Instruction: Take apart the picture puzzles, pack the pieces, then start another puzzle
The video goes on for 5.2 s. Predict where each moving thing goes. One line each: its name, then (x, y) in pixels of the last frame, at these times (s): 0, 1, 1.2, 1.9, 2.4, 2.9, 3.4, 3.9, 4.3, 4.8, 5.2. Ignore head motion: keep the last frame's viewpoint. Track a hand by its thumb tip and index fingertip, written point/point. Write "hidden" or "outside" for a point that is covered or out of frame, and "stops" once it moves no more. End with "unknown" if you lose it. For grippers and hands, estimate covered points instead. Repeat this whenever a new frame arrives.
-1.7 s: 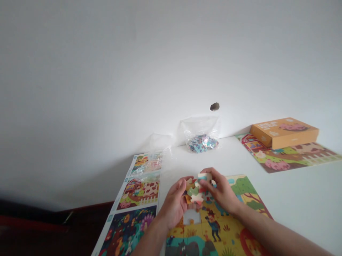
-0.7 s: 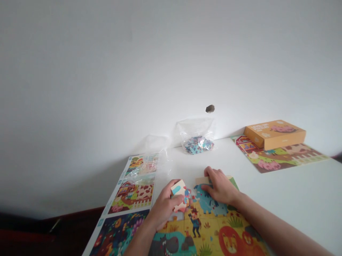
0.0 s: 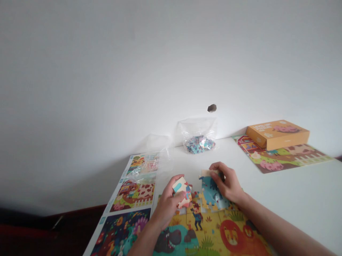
stack of jigsaw pieces: (183, 193) (197, 199) (199, 200) (195, 198) (193, 193) (194, 193) (185, 188) (185, 188) (188, 192) (183, 185) (183, 188)
left hand: (187, 191)/(182, 176) (202, 196)/(199, 183) (211, 208)/(205, 197) (203, 198)/(199, 185) (197, 194)/(192, 180) (201, 198)/(195, 182) (190, 186)/(183, 177) (190, 187)/(184, 177) (195, 194)/(191, 180) (180, 186)/(179, 175) (183, 186)/(181, 174)
right hand: (213, 174)/(211, 171) (208, 173)/(204, 173) (202, 179)/(199, 177) (217, 170)/(215, 168) (202, 184)/(196, 183) (204, 192)/(197, 176) (226, 206)/(219, 173) (217, 192)/(217, 182) (202, 191)/(195, 185) (217, 210)/(219, 196) (208, 199)/(213, 197)

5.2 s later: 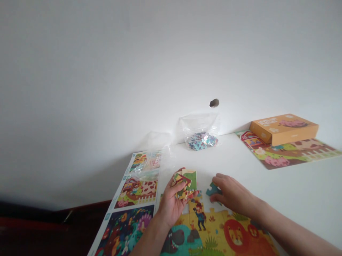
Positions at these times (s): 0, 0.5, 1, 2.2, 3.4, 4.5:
stack of jigsaw pieces: (186, 185) (198, 196) (183, 183) (187, 186) (186, 183) (195, 183)
safari animal jigsaw puzzle: (214, 232) (214, 232) (211, 228) (213, 208) stops
left hand: (186, 183)/(183, 171) (206, 210)/(201, 183) (185, 188)/(179, 168) (191, 189)/(186, 170) (189, 187)/(183, 169) (197, 188)/(192, 172)
right hand: (212, 196)/(217, 193) (206, 190)/(200, 185) (211, 217)/(198, 186) (204, 205)/(205, 204) (207, 214)/(212, 210) (199, 182)/(204, 183)

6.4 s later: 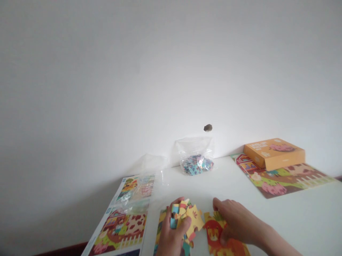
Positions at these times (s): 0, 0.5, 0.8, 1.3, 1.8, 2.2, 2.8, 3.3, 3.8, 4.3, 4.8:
stack of jigsaw pieces: hidden hidden (186, 220) (182, 218) (181, 214) (181, 215) (181, 215) (179, 217) (180, 215) (181, 218) (191, 232)
right hand: (222, 240)/(217, 217) (210, 212)/(212, 214) (207, 221)/(200, 213) (215, 255)/(213, 219) (217, 239)/(215, 218) (213, 223)/(215, 214) outside/(214, 226) outside/(209, 234) outside outside/(198, 239) (198, 242)/(193, 211)

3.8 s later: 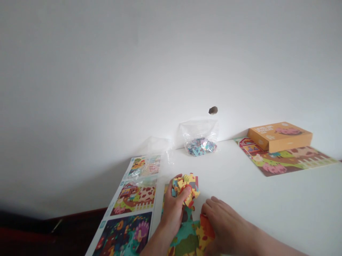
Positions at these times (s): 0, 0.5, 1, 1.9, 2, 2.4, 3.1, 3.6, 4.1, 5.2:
stack of jigsaw pieces: (185, 187) (186, 190) (195, 200) (208, 190) (207, 190) (207, 188) (199, 218) (200, 218) (202, 221) hidden
safari animal jigsaw puzzle: (190, 233) (190, 233) (190, 233) (190, 233) (190, 233) (190, 233) (192, 239) (198, 239) stops
left hand: (189, 187)/(180, 175) (191, 190)/(183, 177) (197, 214)/(191, 184) (177, 201)/(184, 180) (171, 197)/(181, 184) (178, 197)/(182, 184) (186, 200)/(181, 184) (181, 188)/(181, 185) (186, 191)/(186, 194) (187, 191)/(186, 183)
right hand: outside/(205, 223) (202, 218)/(202, 205) (202, 207)/(197, 184) (207, 202)/(204, 186) (208, 200)/(204, 185) (205, 199)/(204, 182) (207, 247)/(195, 208) (208, 242)/(197, 208) (211, 244)/(199, 211) unknown

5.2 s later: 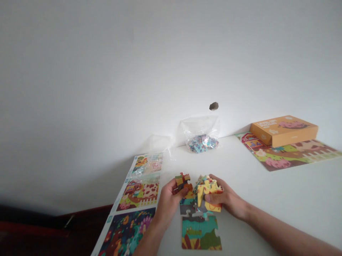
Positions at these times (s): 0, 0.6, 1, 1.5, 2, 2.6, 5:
stack of jigsaw pieces: hidden (207, 196) (205, 194) (204, 195) (206, 187) (224, 165) (206, 190)
clear plastic bag: (156, 154) (156, 154) (156, 154) (156, 154) (156, 154) (187, 175) (231, 204)
left hand: (189, 187)/(188, 179) (191, 187)/(190, 183) (184, 183)/(186, 177) (187, 204)/(198, 191) (172, 182)/(169, 169) (164, 189)/(173, 178) (206, 206)/(207, 186)

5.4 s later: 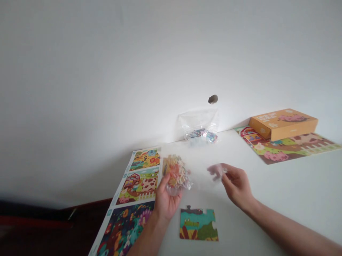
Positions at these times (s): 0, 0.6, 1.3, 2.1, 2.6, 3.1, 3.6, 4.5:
stack of jigsaw pieces: (175, 174) (165, 171) (172, 173) (200, 201) (193, 194) (171, 174) (205, 169) (203, 188)
safari animal jigsaw puzzle: (198, 224) (196, 212) (222, 165) (207, 176) (201, 171) (172, 151) (199, 154) (194, 181)
clear plastic bag: (190, 171) (174, 160) (184, 168) (216, 197) (210, 187) (176, 158) (211, 166) (200, 182)
left hand: (172, 174)/(174, 165) (156, 171)/(164, 161) (166, 169)/(168, 162) (196, 189)/(201, 185) (187, 180)/(200, 185) (164, 175)/(171, 167) (181, 176)/(156, 165) (190, 188)/(182, 170)
right hand: (215, 172)/(209, 171) (201, 230)/(201, 204) (225, 159)/(228, 161) (209, 170)/(207, 172) (213, 176)/(207, 155) (216, 169)/(214, 171) (209, 174)/(207, 162) (220, 173)/(216, 177)

